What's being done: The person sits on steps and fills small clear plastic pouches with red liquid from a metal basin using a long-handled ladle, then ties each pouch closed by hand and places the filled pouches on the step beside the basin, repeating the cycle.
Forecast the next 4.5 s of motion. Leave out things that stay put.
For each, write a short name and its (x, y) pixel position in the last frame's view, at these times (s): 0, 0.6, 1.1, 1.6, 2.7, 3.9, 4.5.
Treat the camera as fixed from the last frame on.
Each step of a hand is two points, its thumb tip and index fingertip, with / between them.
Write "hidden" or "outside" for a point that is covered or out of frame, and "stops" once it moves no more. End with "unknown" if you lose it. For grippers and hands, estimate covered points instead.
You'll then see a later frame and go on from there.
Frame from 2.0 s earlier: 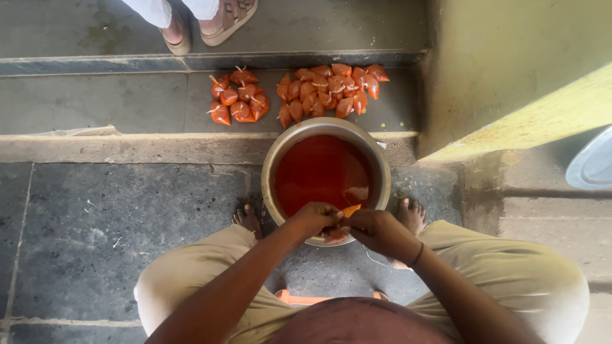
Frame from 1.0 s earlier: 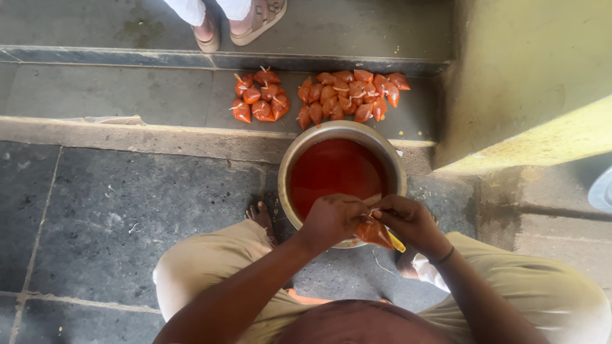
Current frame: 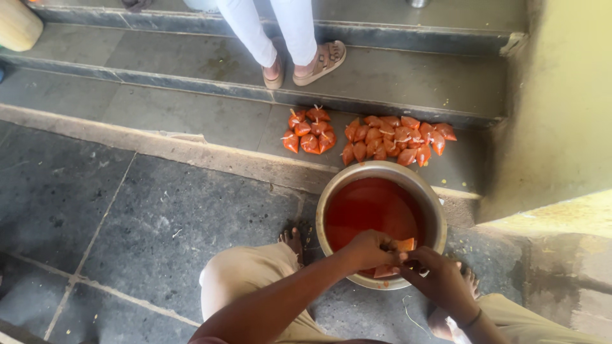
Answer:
small tied pouch of red liquid: (397, 256) (400, 251) (405, 238) (400, 247) (398, 281) (412, 297) (393, 265)
left hand: (403, 259)/(395, 257) (403, 262)/(396, 256) (395, 241)/(390, 235) (401, 264)/(386, 257) (395, 276)/(399, 268) (406, 286)/(413, 282) (392, 259)/(395, 255)
right hand: (403, 272)/(404, 258) (408, 267)/(404, 258) (412, 254)/(420, 258) (409, 257)/(414, 259) (416, 276)/(408, 262) (412, 286)/(407, 278) (398, 266)/(403, 258)

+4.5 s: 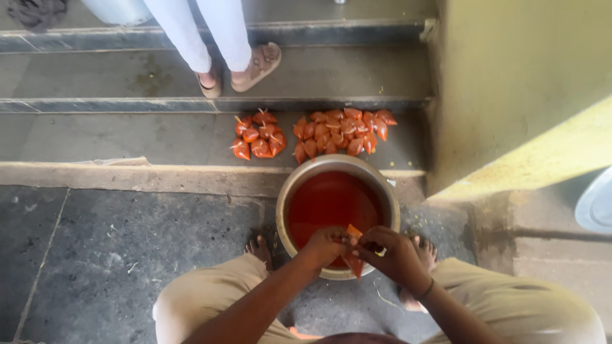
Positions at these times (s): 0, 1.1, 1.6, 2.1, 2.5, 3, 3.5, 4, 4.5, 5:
small tied pouch of red liquid: (354, 253) (356, 248) (358, 243) (365, 248) (368, 254) (313, 195) (278, 156) (251, 125) stops
left hand: (353, 247)/(355, 242) (362, 247)/(360, 245) (362, 241)/(351, 231) (362, 246)/(360, 238) (363, 250)/(360, 245) (301, 185)/(300, 183) (257, 145)/(252, 149) (250, 139)/(248, 140) (240, 292)/(229, 281) outside
right hand: (357, 253)/(361, 244) (362, 256)/(362, 245) (363, 250)/(362, 244) (373, 240)/(379, 237) (372, 243)/(378, 239) (380, 240)/(381, 234) (380, 249)/(382, 244) (372, 251)/(373, 249) (357, 281)/(355, 270) (345, 318)/(340, 304)

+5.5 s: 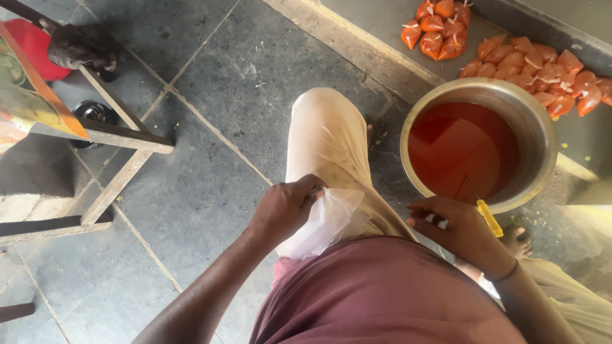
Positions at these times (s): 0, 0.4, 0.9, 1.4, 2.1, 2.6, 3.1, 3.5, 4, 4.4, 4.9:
clear plastic pouch: (330, 215) (337, 196) (331, 166) (393, 128) (439, 170) (495, 157) (492, 158) (508, 162) (509, 163) (501, 158) (494, 163)
left hand: (323, 190)/(321, 184) (323, 169)/(340, 162) (307, 140)/(312, 134) (372, 115)/(379, 101) (442, 151)/(445, 146) (482, 146)/(482, 145) (484, 118)/(476, 111) (498, 173)/(497, 161) (496, 180)/(495, 165) (500, 151)/(499, 134) (488, 152)/(498, 137)
right hand: (413, 223)/(412, 207) (390, 205)/(391, 174) (358, 222)/(356, 209) (338, 238)/(337, 236) (483, 198)/(512, 173) (521, 165)/(516, 162) (521, 175)/(518, 169) (508, 174)/(501, 177) (506, 174)/(497, 172) (512, 172)/(502, 174) (506, 174)/(510, 169)

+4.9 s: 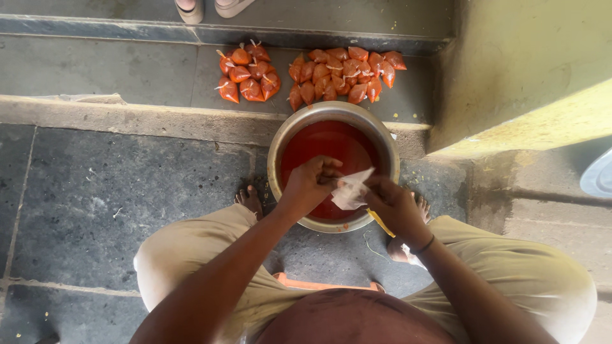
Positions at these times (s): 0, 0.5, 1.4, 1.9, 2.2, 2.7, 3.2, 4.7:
clear plastic pouch: (351, 189) (354, 194) (358, 179) (361, 184) (359, 189) (359, 192) (357, 178) (361, 194)
left hand: (340, 184)/(339, 167) (339, 198)/(349, 192) (344, 205)/(356, 174) (345, 204)/(358, 170) (350, 207)/(355, 176) (351, 203)/(341, 183) (331, 185)/(329, 169) (359, 202)/(357, 188)
right hand: (364, 194)/(365, 185) (366, 205)/(359, 197) (375, 195)/(374, 189) (373, 195)/(367, 180) (376, 195)/(374, 185) (387, 190)/(384, 184) (379, 192)/(387, 189) (363, 195)/(377, 189)

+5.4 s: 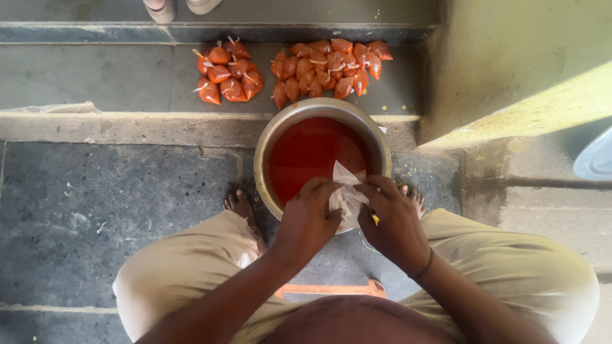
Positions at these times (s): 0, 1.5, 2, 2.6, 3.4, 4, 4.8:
metal ladle with yellow handle: (375, 219) (360, 198) (357, 209) (324, 225) (317, 213) (318, 200) (325, 183)
clear plastic pouch: (347, 194) (286, 146) (277, 142) (278, 138) (271, 136) (267, 134) (258, 129)
left hand: (337, 214)/(339, 187) (275, 163)/(265, 137) (269, 155)/(257, 133) (271, 151)/(259, 130) (264, 149)/(253, 128) (260, 147)/(248, 126) (246, 140)/(240, 121)
right hand: (366, 207)/(358, 188) (371, 210)/(367, 192) (364, 213)/(360, 199) (336, 233)/(334, 216) (342, 228)/(341, 211) (348, 211)/(342, 201) (353, 202)/(353, 183)

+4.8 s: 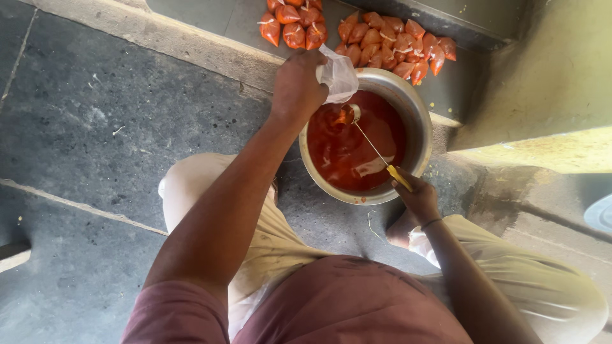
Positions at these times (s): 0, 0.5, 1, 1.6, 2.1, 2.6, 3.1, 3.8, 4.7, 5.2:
metal ladle with yellow handle: (376, 151) (379, 151) (376, 152) (398, 134) (402, 146) (399, 151) (408, 141) (371, 178) (381, 154) (404, 153)
clear plastic pouch: (338, 76) (338, 78) (338, 83) (339, 94) (346, 102) (346, 104) (342, 103) (337, 107) (331, 104) (335, 108)
left hand: (321, 83)/(323, 61) (320, 85)/(324, 63) (318, 87)/(323, 66) (327, 97)/(328, 75) (339, 110)/(332, 82) (341, 108)/(335, 78) (337, 109)/(334, 79) (328, 111)/(331, 81) (325, 108)/(324, 79) (329, 111)/(329, 82)
right hand: (389, 179)/(394, 161) (392, 177)/(398, 160) (392, 180)/(396, 162) (427, 181)/(425, 166) (431, 211)/(440, 186) (430, 212)/(432, 191) (434, 206)/(439, 183) (386, 194)/(385, 183) (400, 187)/(395, 179) (438, 208)/(428, 194)

